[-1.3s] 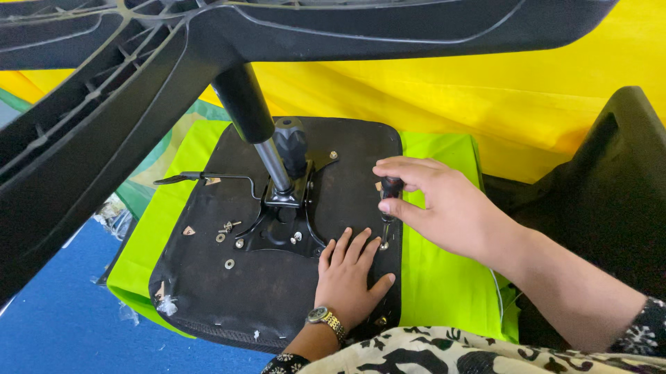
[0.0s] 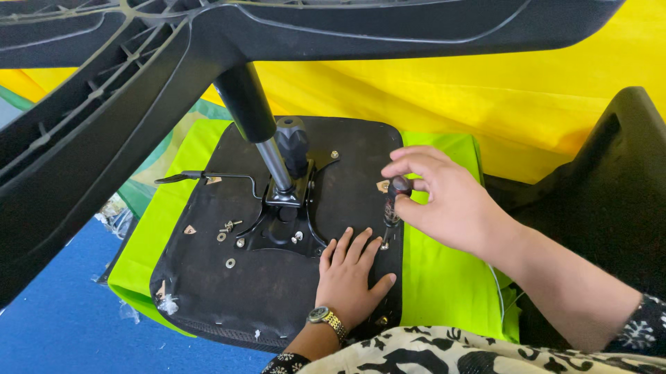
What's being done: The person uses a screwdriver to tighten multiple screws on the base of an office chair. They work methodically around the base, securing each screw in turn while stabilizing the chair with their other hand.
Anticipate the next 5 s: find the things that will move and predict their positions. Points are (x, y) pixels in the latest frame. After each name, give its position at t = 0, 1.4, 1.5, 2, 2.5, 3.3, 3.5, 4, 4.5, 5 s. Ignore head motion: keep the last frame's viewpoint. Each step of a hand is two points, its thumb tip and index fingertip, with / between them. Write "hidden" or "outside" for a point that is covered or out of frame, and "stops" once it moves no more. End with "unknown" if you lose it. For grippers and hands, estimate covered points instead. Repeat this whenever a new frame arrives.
black-handled screwdriver: (393, 206) (404, 210) (401, 210) (400, 208) (403, 208) (407, 204) (408, 203) (417, 195) (419, 166) (415, 159)
silver bolt with washer: (384, 246) (384, 246) (384, 246) (384, 246) (382, 243) (379, 244) (380, 244) (367, 240) (351, 236) (351, 236)
left hand: (392, 278)/(377, 238) (392, 278)/(379, 240) (393, 279)/(380, 241) (392, 278)/(378, 242) (381, 252)/(380, 238) (378, 243)/(374, 237) (375, 242)/(377, 234) (352, 234)/(345, 228) (349, 256)/(341, 230) (349, 256)/(341, 231)
right hand: (398, 200)/(383, 174) (410, 206)/(386, 189) (394, 204)/(387, 182) (393, 207)/(394, 186) (398, 206)/(401, 186) (403, 200)/(405, 180) (405, 201)/(407, 181) (421, 186)/(436, 176) (422, 156)/(440, 144) (411, 153)/(426, 140)

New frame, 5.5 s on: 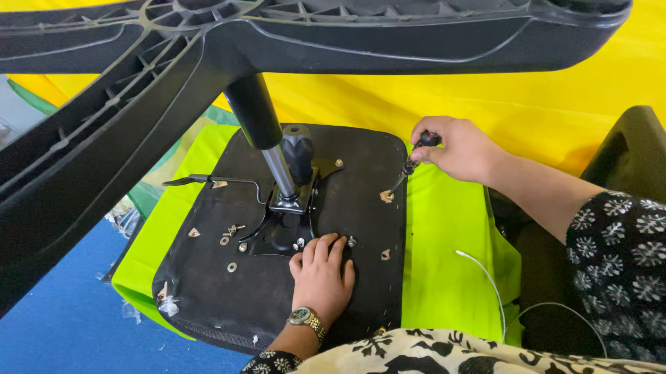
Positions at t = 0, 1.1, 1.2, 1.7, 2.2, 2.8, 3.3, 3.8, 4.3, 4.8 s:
black-handled screwdriver: (413, 162) (414, 168) (414, 167) (425, 165) (415, 171) (417, 174) (414, 177) (412, 182) stops
left hand: (350, 263)/(341, 239) (335, 271)/(319, 238) (335, 272)/(319, 240) (336, 272)/(320, 238) stops
right hand: (413, 157)/(417, 145) (424, 171)/(416, 160) (423, 171)/(415, 161) (433, 171)/(424, 160) (420, 172)/(424, 165) (430, 178)/(429, 171) (428, 182)/(425, 171) (416, 180)/(442, 168) (419, 183)/(446, 170) (421, 184)/(434, 170)

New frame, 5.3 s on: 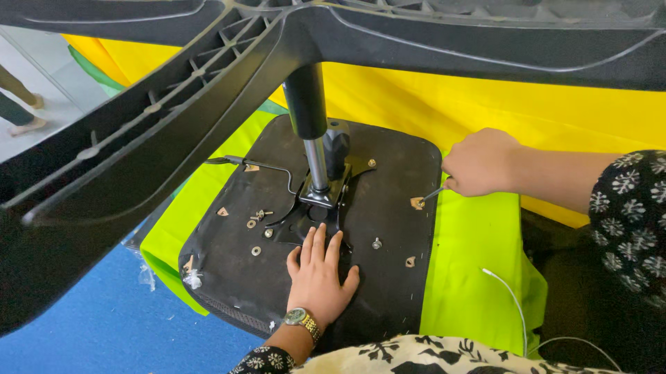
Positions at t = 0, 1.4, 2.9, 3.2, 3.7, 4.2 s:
black-handled screwdriver: (439, 190) (431, 192) (441, 161) (439, 161) (443, 169) (439, 167)
right hand: (451, 188)/(470, 181) (447, 190)/(448, 185) (452, 147)/(448, 128) (455, 145)/(446, 124) (454, 154)/(453, 139) (454, 155)/(444, 133)

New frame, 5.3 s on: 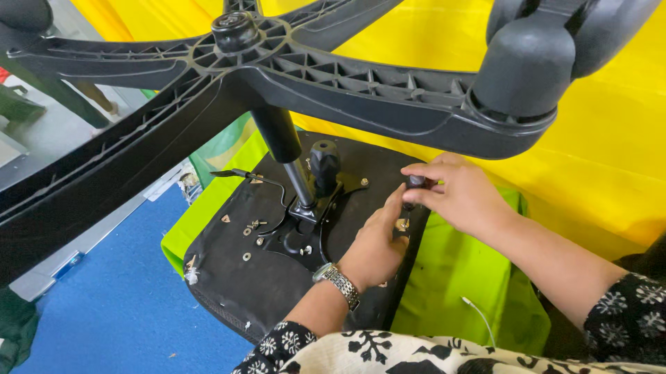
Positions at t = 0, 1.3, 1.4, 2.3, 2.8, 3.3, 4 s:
left hand: (402, 243)/(400, 186) (382, 291)/(380, 255) stops
right hand: (409, 197)/(405, 171) (425, 174)/(423, 146) (417, 174)/(425, 147) (432, 168)/(423, 145) (419, 175)/(418, 154) (414, 176)/(415, 159) (416, 171)/(409, 155)

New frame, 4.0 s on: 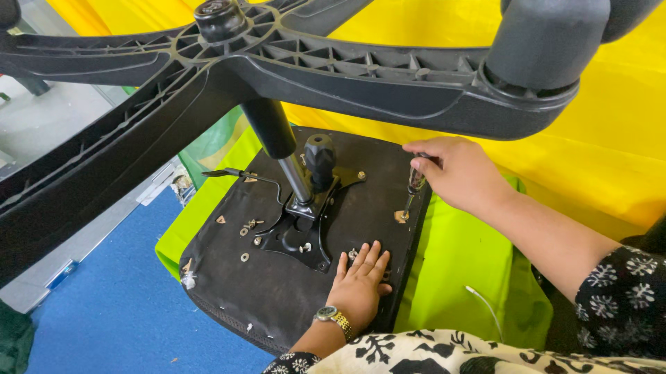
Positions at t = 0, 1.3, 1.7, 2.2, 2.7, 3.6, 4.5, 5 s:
black-handled screwdriver: (416, 181) (411, 179) (412, 180) (412, 178) (402, 180) (404, 181) (406, 185) (408, 187)
left hand: (387, 287)/(385, 253) (422, 196)/(415, 173) (424, 197)/(413, 182) (420, 198)/(413, 181) (413, 192)/(404, 183) (412, 196)/(405, 186) (415, 200)/(406, 192) (417, 205)/(407, 195)
right hand: (416, 165)/(410, 149) (414, 187)/(413, 167) (411, 189)/(411, 174) (412, 184)/(406, 171) (419, 153)/(419, 101) (468, 89)/(452, 77) (416, 185)/(397, 171) (409, 192)/(392, 169)

